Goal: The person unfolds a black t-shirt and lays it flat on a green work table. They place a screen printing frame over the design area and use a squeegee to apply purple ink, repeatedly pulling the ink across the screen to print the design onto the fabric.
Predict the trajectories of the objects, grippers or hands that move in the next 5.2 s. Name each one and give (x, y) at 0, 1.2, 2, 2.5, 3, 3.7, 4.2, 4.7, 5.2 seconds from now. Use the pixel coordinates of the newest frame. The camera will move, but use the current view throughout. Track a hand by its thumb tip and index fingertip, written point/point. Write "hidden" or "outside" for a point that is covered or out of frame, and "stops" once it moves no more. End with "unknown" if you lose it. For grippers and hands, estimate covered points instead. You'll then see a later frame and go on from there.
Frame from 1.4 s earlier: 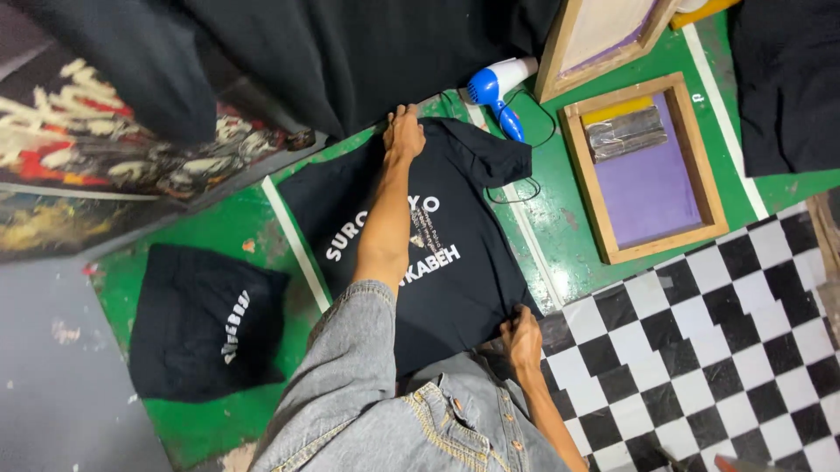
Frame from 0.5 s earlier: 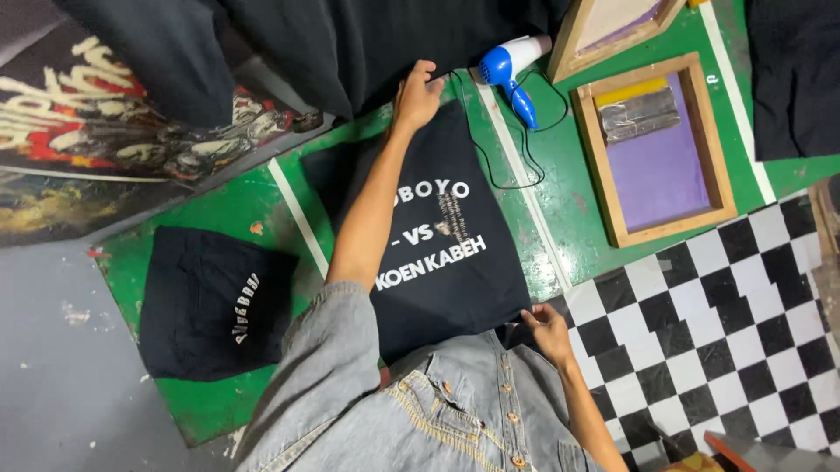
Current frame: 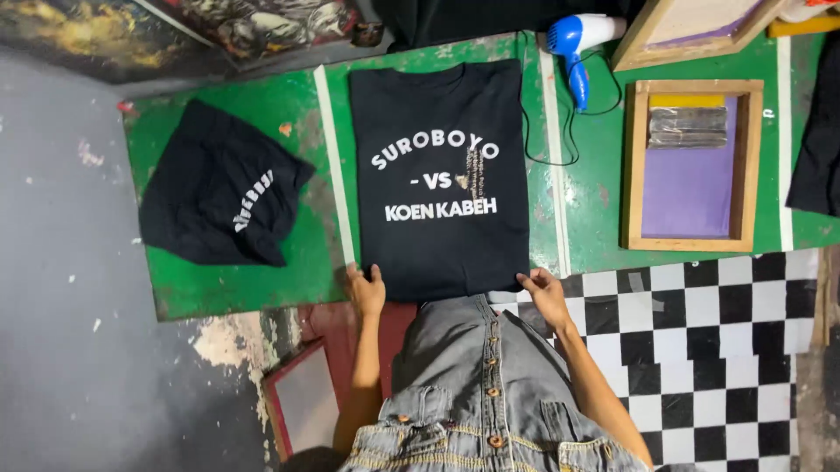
black t-shirt printed SUROBOYO VS KOEN KABEH: (440, 181) (437, 188) (431, 177) (425, 166) (427, 167) (431, 171) (432, 172) (439, 175) (439, 175)
left hand: (377, 262)/(356, 258) (384, 286)/(375, 290) (384, 161)/(370, 140) (374, 135)/(355, 106) (373, 133)/(353, 105) (400, 248)/(387, 222) (400, 263)/(384, 240) (439, 242)/(435, 240) (523, 222)/(514, 213)
right hand: (518, 275)/(522, 278) (512, 268)/(521, 272) (442, 151)/(461, 121) (437, 129)/(458, 89) (437, 125)/(458, 83) (460, 238)/(471, 207) (467, 240)/(482, 208) (508, 224)/(512, 221) (633, 200)/(627, 201)

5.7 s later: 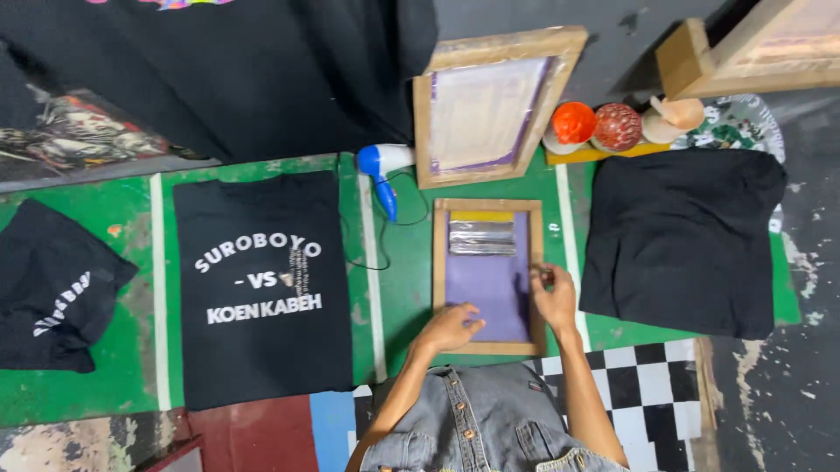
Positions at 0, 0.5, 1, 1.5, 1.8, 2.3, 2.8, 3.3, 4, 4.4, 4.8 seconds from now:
wooden printing frame with purple screen: (488, 277) (492, 286) (488, 287) (405, 301) (296, 312) (255, 303) stops
taped squeegee with yellow blade: (482, 233) (482, 233) (482, 244) (398, 253) (282, 269) (240, 263) (245, 256) (234, 263) stops
left hand: (480, 322)/(478, 314) (456, 300)/(457, 279) (446, 299)/(430, 274) (355, 315)/(338, 293) (246, 338)/(226, 319) (208, 330)/(189, 310) (211, 320)/(192, 300) (207, 328)/(185, 310) (196, 318)/(176, 303) (226, 297)/(215, 257) (234, 278)/(233, 244)
right hand: (532, 277)/(539, 268) (528, 287)/(550, 264) (527, 290)/(543, 267) (443, 307)/(460, 281) (337, 311)/(347, 282) (284, 309)/(298, 279) (290, 302)/(306, 274) (283, 298)/(299, 272) (284, 296)/(300, 275) stops

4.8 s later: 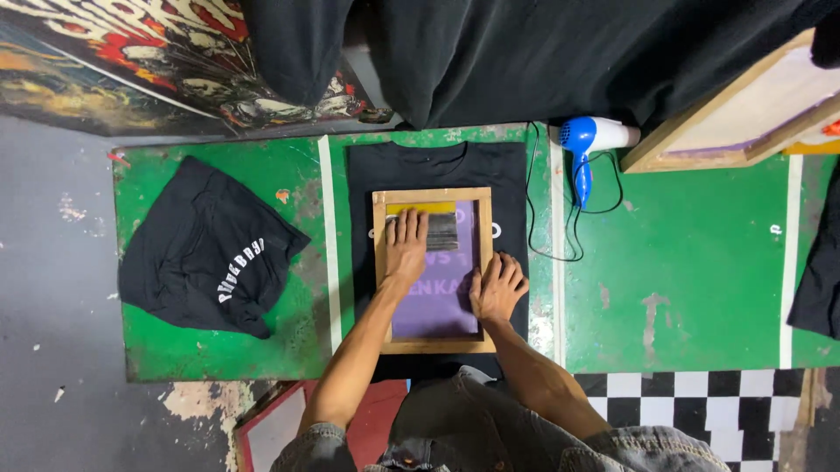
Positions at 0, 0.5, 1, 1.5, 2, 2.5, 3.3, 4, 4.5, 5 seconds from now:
taped squeegee with yellow blade: (421, 227) (419, 214) (418, 227) (424, 244) (436, 328) (425, 229) (427, 336) (422, 214) (426, 320) (429, 327)
left hand: (415, 247)/(423, 212) (423, 228)/(422, 208) (420, 228)/(423, 213) (424, 256)/(427, 237) (437, 336)/(431, 325) (430, 237)/(427, 226) (430, 337)/(428, 329) (422, 224)/(423, 211) (425, 329)/(426, 302) (428, 330)/(426, 321)

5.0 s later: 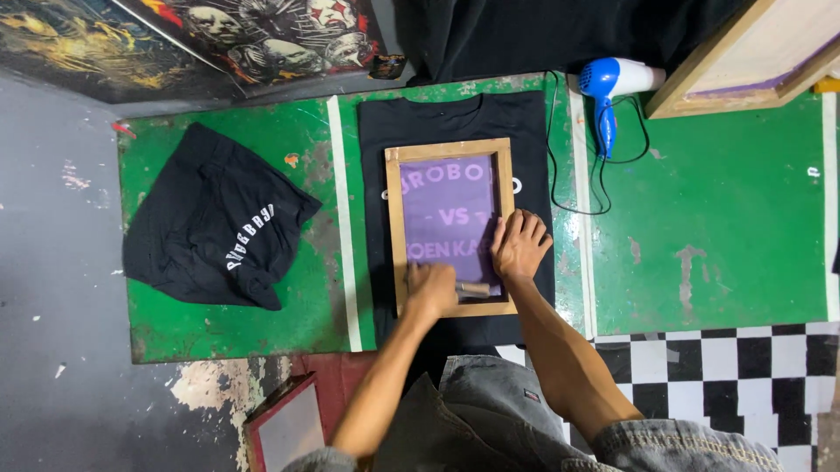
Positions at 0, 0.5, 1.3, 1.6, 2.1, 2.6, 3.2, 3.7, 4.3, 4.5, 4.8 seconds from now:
taped squeegee with yellow blade: (450, 288) (443, 172) (452, 305) (452, 278) (441, 168) (446, 248) (453, 295) (447, 184) (446, 198) stops
left hand: (450, 291)/(447, 284) (443, 177)/(438, 165) (454, 314)/(453, 298) (456, 288)/(451, 279) (443, 175)/(436, 160) (447, 254)/(446, 234) (453, 301)/(452, 290) (453, 200)/(448, 175) (448, 250)/(448, 198) (436, 288)/(436, 250) (449, 314)/(437, 290)
right hand: (501, 220)/(519, 213) (502, 222)/(519, 214) (502, 222)/(519, 214) (503, 223)/(520, 215) (504, 224)/(522, 216) (502, 223)/(521, 214) (503, 224)/(521, 215) (503, 230)/(522, 220) (501, 228)/(519, 219) (500, 227)/(519, 218) (491, 248)/(515, 223)

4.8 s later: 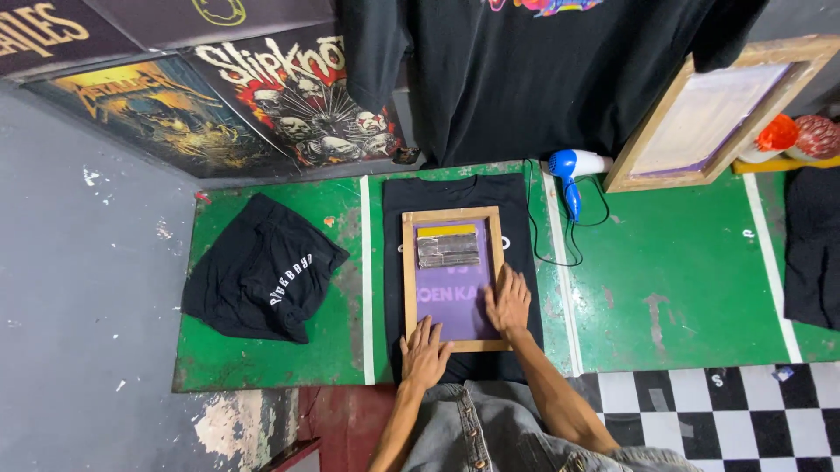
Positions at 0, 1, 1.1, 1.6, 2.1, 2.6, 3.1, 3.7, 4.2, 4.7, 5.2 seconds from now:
taped squeegee with yellow blade: (448, 246) (448, 246) (448, 246) (448, 246) (448, 246) (448, 246) (448, 246) (448, 246) (450, 234) (451, 226) (454, 300)
left hand: (451, 340)/(440, 322) (440, 358)/(438, 338) (439, 358)/(436, 341) (433, 351)/(435, 344) (435, 352)/(438, 339) (434, 350)/(438, 340) (436, 356)/(439, 346) (443, 351)/(436, 345) (438, 267)/(454, 231) (456, 236)/(456, 221) (461, 303)/(460, 285)
right hand: (486, 284)/(505, 264) (497, 356)/(499, 338) (495, 357)/(499, 338) (495, 353)/(498, 335) (495, 355)/(497, 332) (492, 357)/(495, 332) (494, 363)/(497, 333) (492, 347)/(496, 315) (497, 279)/(510, 261) (504, 282)/(512, 273) (505, 283)/(510, 273)

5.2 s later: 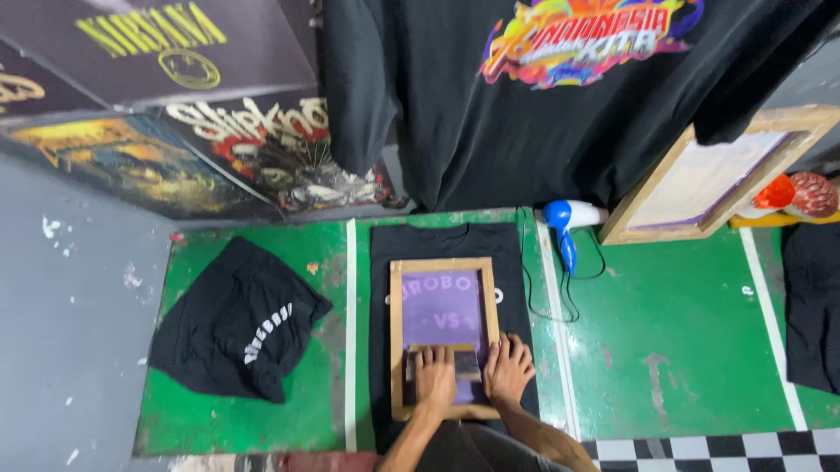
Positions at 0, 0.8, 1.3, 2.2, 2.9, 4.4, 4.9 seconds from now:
taped squeegee with yellow blade: (441, 363) (443, 316) (443, 339) (443, 314) (444, 381) (441, 404) (441, 360)
left hand: (449, 367)/(448, 346) (450, 323)/(447, 315) (451, 343)/(448, 327) (454, 319)/(448, 316) (448, 383)/(448, 362) (451, 410)/(445, 391) (450, 369)/(441, 361)

